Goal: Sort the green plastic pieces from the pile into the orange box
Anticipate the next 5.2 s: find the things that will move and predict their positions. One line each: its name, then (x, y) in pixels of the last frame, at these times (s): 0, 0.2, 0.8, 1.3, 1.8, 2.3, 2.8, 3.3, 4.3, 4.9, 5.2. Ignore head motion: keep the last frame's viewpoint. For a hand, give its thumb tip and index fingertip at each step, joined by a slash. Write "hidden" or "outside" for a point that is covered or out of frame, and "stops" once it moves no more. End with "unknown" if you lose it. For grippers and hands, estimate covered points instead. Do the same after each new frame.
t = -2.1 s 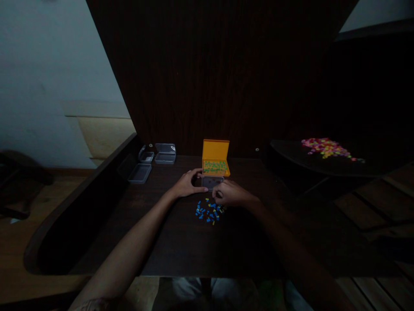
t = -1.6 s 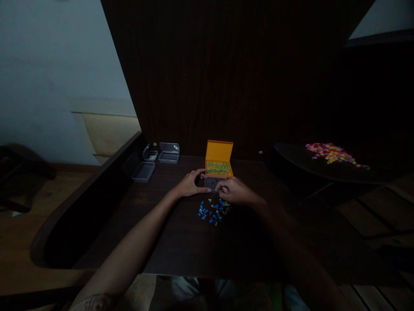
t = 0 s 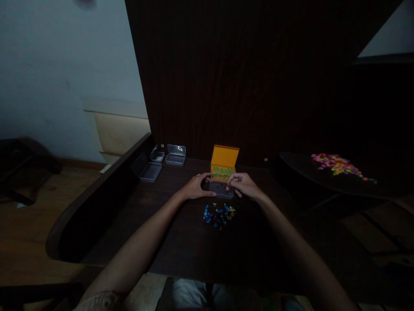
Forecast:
right hand: (228, 184)/(229, 187) (225, 186)/(226, 187) (223, 189)/(218, 188) (223, 191)/(217, 188) (223, 190)/(217, 188) (225, 188)/(216, 183) (225, 188)/(216, 184) (227, 188)/(217, 185) (228, 188)/(218, 186) (230, 187)/(218, 182) (237, 183)/(227, 181)

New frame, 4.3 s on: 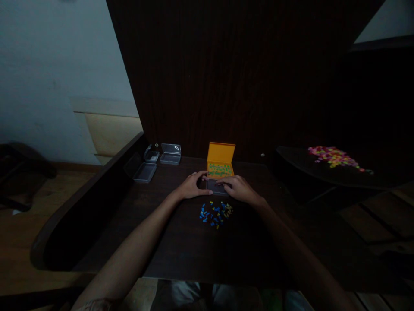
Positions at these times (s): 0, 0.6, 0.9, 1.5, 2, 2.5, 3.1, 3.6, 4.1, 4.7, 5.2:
small dark red plastic piece: hidden hidden hidden hidden hidden (208, 210) (215, 193) (223, 182) (221, 182) hidden hidden
right hand: (225, 185)/(215, 184) (226, 184)/(214, 180) (233, 180)/(224, 178) (213, 218)/(209, 217) (212, 215)/(210, 216) (210, 213)/(209, 215) (217, 194)/(215, 193) (223, 184)/(222, 183) (223, 184)/(221, 184) (213, 185)/(210, 186) (214, 188)/(211, 190)

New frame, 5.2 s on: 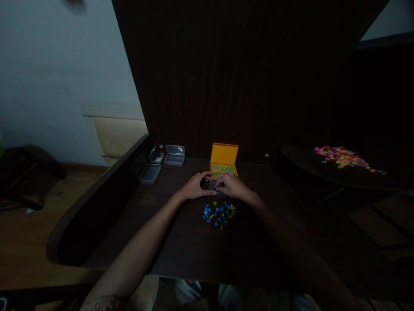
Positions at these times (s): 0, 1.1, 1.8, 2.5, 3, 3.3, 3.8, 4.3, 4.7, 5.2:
right hand: (217, 189)/(215, 190) (220, 190)/(217, 190) (221, 183)/(216, 185) (223, 184)/(216, 187) (225, 184)/(217, 187) (227, 182)/(221, 186) (228, 184)/(221, 188) (227, 184)/(221, 187) (228, 183)/(226, 187) (232, 186)/(230, 187)

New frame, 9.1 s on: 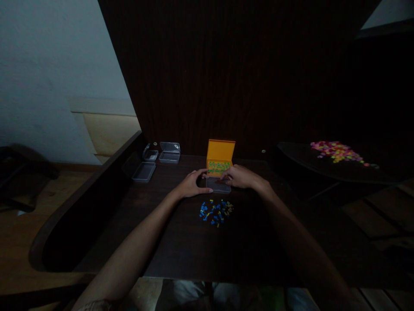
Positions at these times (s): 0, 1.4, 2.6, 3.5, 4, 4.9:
small dark red plastic piece: hidden hidden (212, 203) (213, 180) hidden hidden
right hand: (227, 182)/(220, 181) (212, 219)/(208, 217) (216, 205)/(213, 205) (216, 183)/(211, 182) (211, 184)/(208, 184) (212, 182)/(207, 182)

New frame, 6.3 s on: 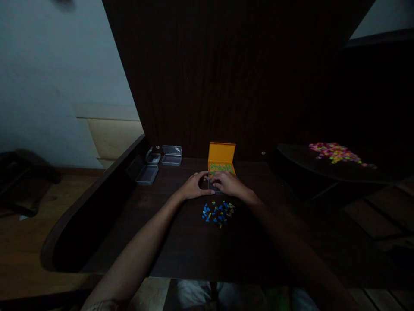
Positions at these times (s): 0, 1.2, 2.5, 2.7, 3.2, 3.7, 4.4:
small green plastic piece: (213, 202) (213, 202) (213, 202) (213, 202) (213, 202) (213, 203) (231, 175)
right hand: (215, 184)/(209, 185) (215, 186)/(211, 188) (220, 187)/(213, 186) (221, 187)/(213, 186) (225, 184)/(218, 184) (215, 199)/(212, 201) (232, 175)/(232, 176)

